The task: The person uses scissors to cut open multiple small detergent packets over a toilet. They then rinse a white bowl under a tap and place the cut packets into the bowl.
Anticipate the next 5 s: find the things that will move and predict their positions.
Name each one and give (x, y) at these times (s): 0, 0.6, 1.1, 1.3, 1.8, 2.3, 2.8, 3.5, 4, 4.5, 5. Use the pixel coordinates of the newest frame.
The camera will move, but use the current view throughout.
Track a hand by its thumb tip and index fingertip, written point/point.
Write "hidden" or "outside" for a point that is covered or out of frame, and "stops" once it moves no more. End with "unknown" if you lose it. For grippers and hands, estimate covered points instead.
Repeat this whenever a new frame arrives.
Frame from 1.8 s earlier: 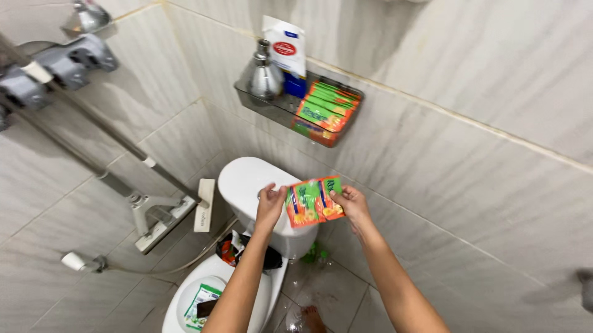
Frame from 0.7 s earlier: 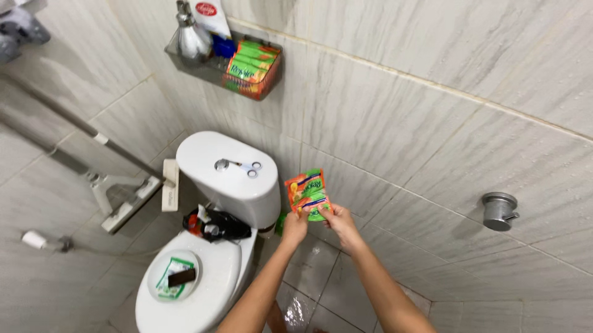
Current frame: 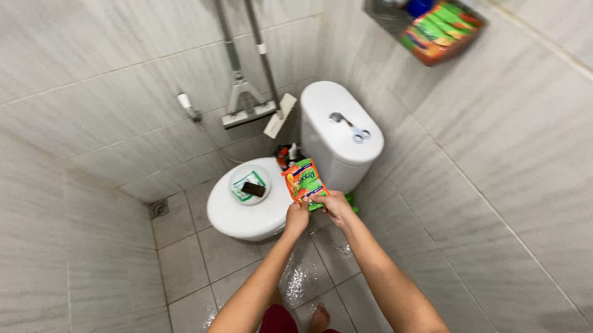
orange and green Rejoice sachet pair: (305, 183) (233, 169) (223, 180) (222, 186) (227, 190) (224, 192) (219, 196) (220, 196) (217, 207) (253, 214) (268, 204)
white bowl: (249, 185) (249, 185) (249, 185) (249, 185) (249, 185) (249, 185) (249, 185) (249, 185) (256, 187) (252, 186) (326, 218)
small dark brown rectangular object: (253, 189) (256, 191) (258, 192) (256, 190) (253, 190) (284, 189) (284, 197) stops
green and white detergent pouch: (247, 186) (247, 186) (247, 186) (247, 186) (247, 186) (247, 186) (249, 182) (259, 169) (279, 177) stops
left hand: (306, 197)/(309, 208) (242, 185)/(247, 197) (229, 190)/(237, 199) (230, 194)/(238, 200) (235, 199)/(241, 205) (233, 202)/(240, 209) (227, 204)/(234, 207) (231, 206)/(238, 208) (226, 217)/(232, 220) (244, 216)/(247, 219) (303, 228)/(303, 218)
right hand: (312, 196)/(312, 196) (245, 179)/(247, 184) (261, 200)/(264, 190) (262, 199)/(262, 185) (260, 198)/(257, 185) (284, 195)/(293, 186) (245, 200)/(248, 195) (271, 169)/(274, 167) (273, 198)/(278, 207) (272, 200)/(272, 206) (341, 245)/(339, 252)

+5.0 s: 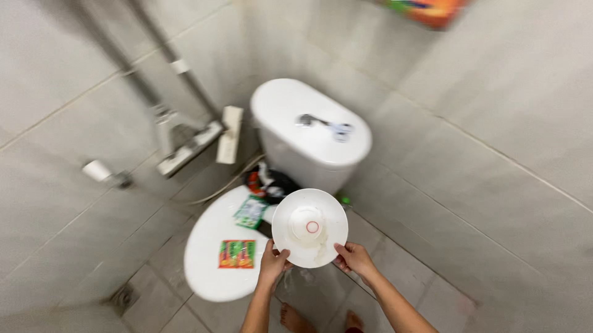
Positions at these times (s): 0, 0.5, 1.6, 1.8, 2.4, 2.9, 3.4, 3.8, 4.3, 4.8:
white bowl: (309, 228) (428, 272) (474, 305) (476, 309) (480, 313) (477, 312) (472, 300) (474, 293) (482, 275) (496, 268)
left hand: (289, 250)/(282, 238) (405, 283)/(396, 271) (455, 301)/(449, 290) (456, 304)/(451, 293) (460, 306)/(453, 292) (457, 305)/(452, 293) (453, 298)/(447, 286) (459, 292)/(453, 277) (473, 281)/(477, 263) (489, 277)/(502, 260)
right hand: (338, 246)/(339, 254) outside outside (492, 322)/(493, 319) (482, 318)/(488, 312) (472, 311)/(474, 310) (490, 320)/(484, 310) (474, 302)/(482, 291) (466, 268)/(461, 260) (488, 267)/(478, 257)

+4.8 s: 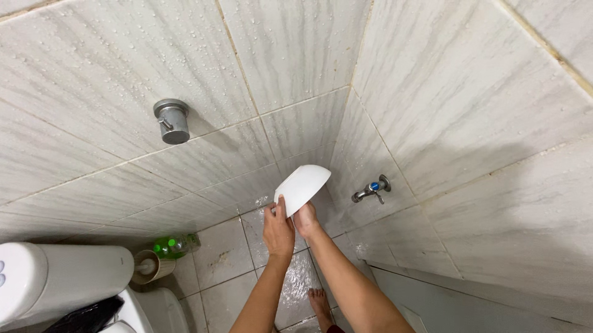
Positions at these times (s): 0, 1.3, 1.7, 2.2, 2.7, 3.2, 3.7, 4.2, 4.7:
white bowl: (302, 189) (335, 211) (332, 210) (328, 206) (332, 205) (334, 206) (331, 204) (333, 205) (324, 214)
chrome tap handle with blue cap: (374, 189) (374, 189) (366, 191) (366, 185) (366, 186) (366, 185) (364, 182) (363, 182) (374, 189)
left hand: (286, 216)/(280, 196) (318, 235)/(313, 227) (312, 231)/(306, 222) (307, 226)/(303, 218) (310, 226)/(305, 218) (310, 225)/(305, 216) (309, 226)/(304, 216) (310, 226)/(305, 216) (305, 239)/(301, 230)
right hand: (297, 193)/(290, 191) (339, 203)/(336, 203) (369, 200)/(358, 201) (360, 215)/(360, 212) (376, 194)/(363, 200) (373, 192)/(363, 199) (372, 189)/(362, 196) (369, 189)/(361, 199) (368, 192)/(358, 199)

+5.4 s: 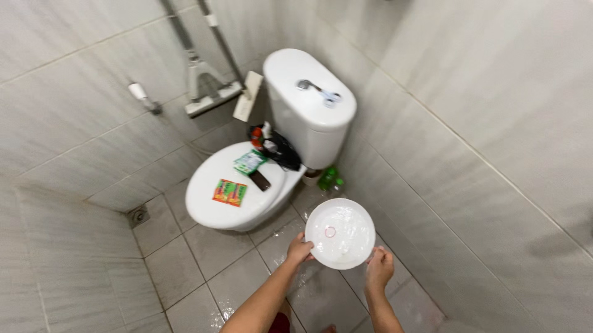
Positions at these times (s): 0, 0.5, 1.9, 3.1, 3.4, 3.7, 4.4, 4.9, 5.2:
orange and green Rejoice sachet pair: (230, 192) (230, 192) (249, 169) (218, 185) (223, 185) (217, 182) (214, 185) (217, 192) (222, 194)
white bowl: (340, 233) (229, 206) (225, 190) (201, 177) stops
left hand: (313, 244)/(311, 232) (219, 234)/(216, 227) (231, 216)/(229, 222) (221, 198)/(226, 205) (221, 197)/(227, 204) (220, 195)/(225, 203) (208, 197)/(209, 206) (211, 203)/(207, 212) (216, 188)/(215, 196)
right hand: (380, 250)/(375, 248) (267, 205)/(271, 204) (269, 174)/(271, 174) (220, 189)/(221, 191) (226, 187)/(223, 189) (225, 182)/(223, 191) (223, 180)/(223, 183) (210, 182)/(214, 175) (220, 177)/(223, 181)

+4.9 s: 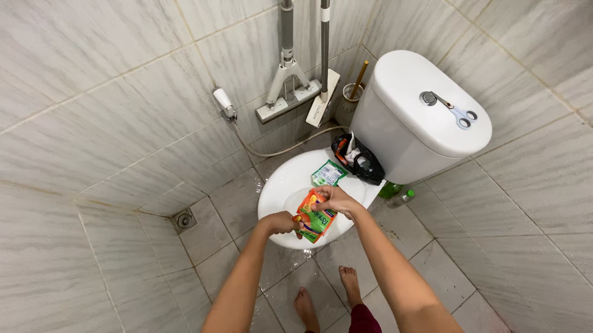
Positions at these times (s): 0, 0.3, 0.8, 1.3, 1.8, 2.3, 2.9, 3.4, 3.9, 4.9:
orange and green Rejoice sachet pair: (314, 216) (315, 216) (316, 213) (332, 223) (326, 221) (349, 145) (345, 156) stops
green and white detergent pouch: (328, 174) (328, 174) (328, 174) (328, 174) (328, 174) (328, 174) (330, 172) (332, 184) (329, 195) (339, 211)
left hand: (302, 227)/(296, 237) (306, 209)/(301, 217) (311, 215)/(303, 216) (323, 221)/(323, 226) (316, 221)/(316, 223) (302, 191)/(302, 193) (326, 177)/(321, 181) (324, 189)/(323, 187) (293, 220)/(291, 221) (323, 223)/(330, 227)
right hand: (313, 207)/(312, 197) (316, 199)/(317, 202) (312, 201)/(311, 203) (322, 217)/(326, 218) (319, 213)/(323, 214) (356, 144)/(357, 142) (349, 148)/(356, 142) (342, 176)/(336, 176) (327, 189)/(330, 179) (341, 205)/(345, 202)

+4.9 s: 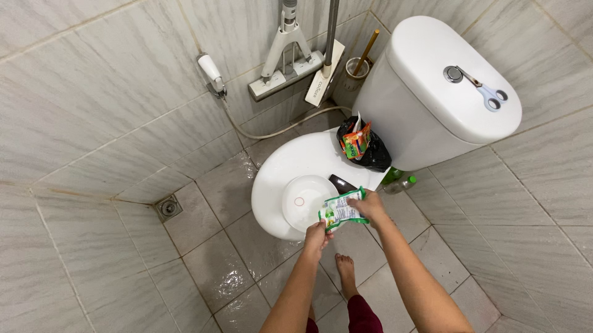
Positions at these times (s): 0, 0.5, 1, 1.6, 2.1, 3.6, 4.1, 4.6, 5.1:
green and white detergent pouch: (343, 209) (343, 208) (344, 210) (346, 219) (341, 215) (482, 98) (482, 98) (482, 98) hidden
left hand: (323, 221)/(331, 226) (326, 219)/(331, 223) (325, 219)/(332, 220) (323, 217)/(326, 219) (328, 212)/(328, 210) (352, 201)/(350, 201) (425, 265)/(416, 267) outside outside
right hand: (345, 203)/(349, 199) (346, 200)/(354, 198) (347, 200)/(352, 200) (350, 214)/(353, 211) (342, 217)/(343, 215) (501, 141)/(500, 139) outside outside outside

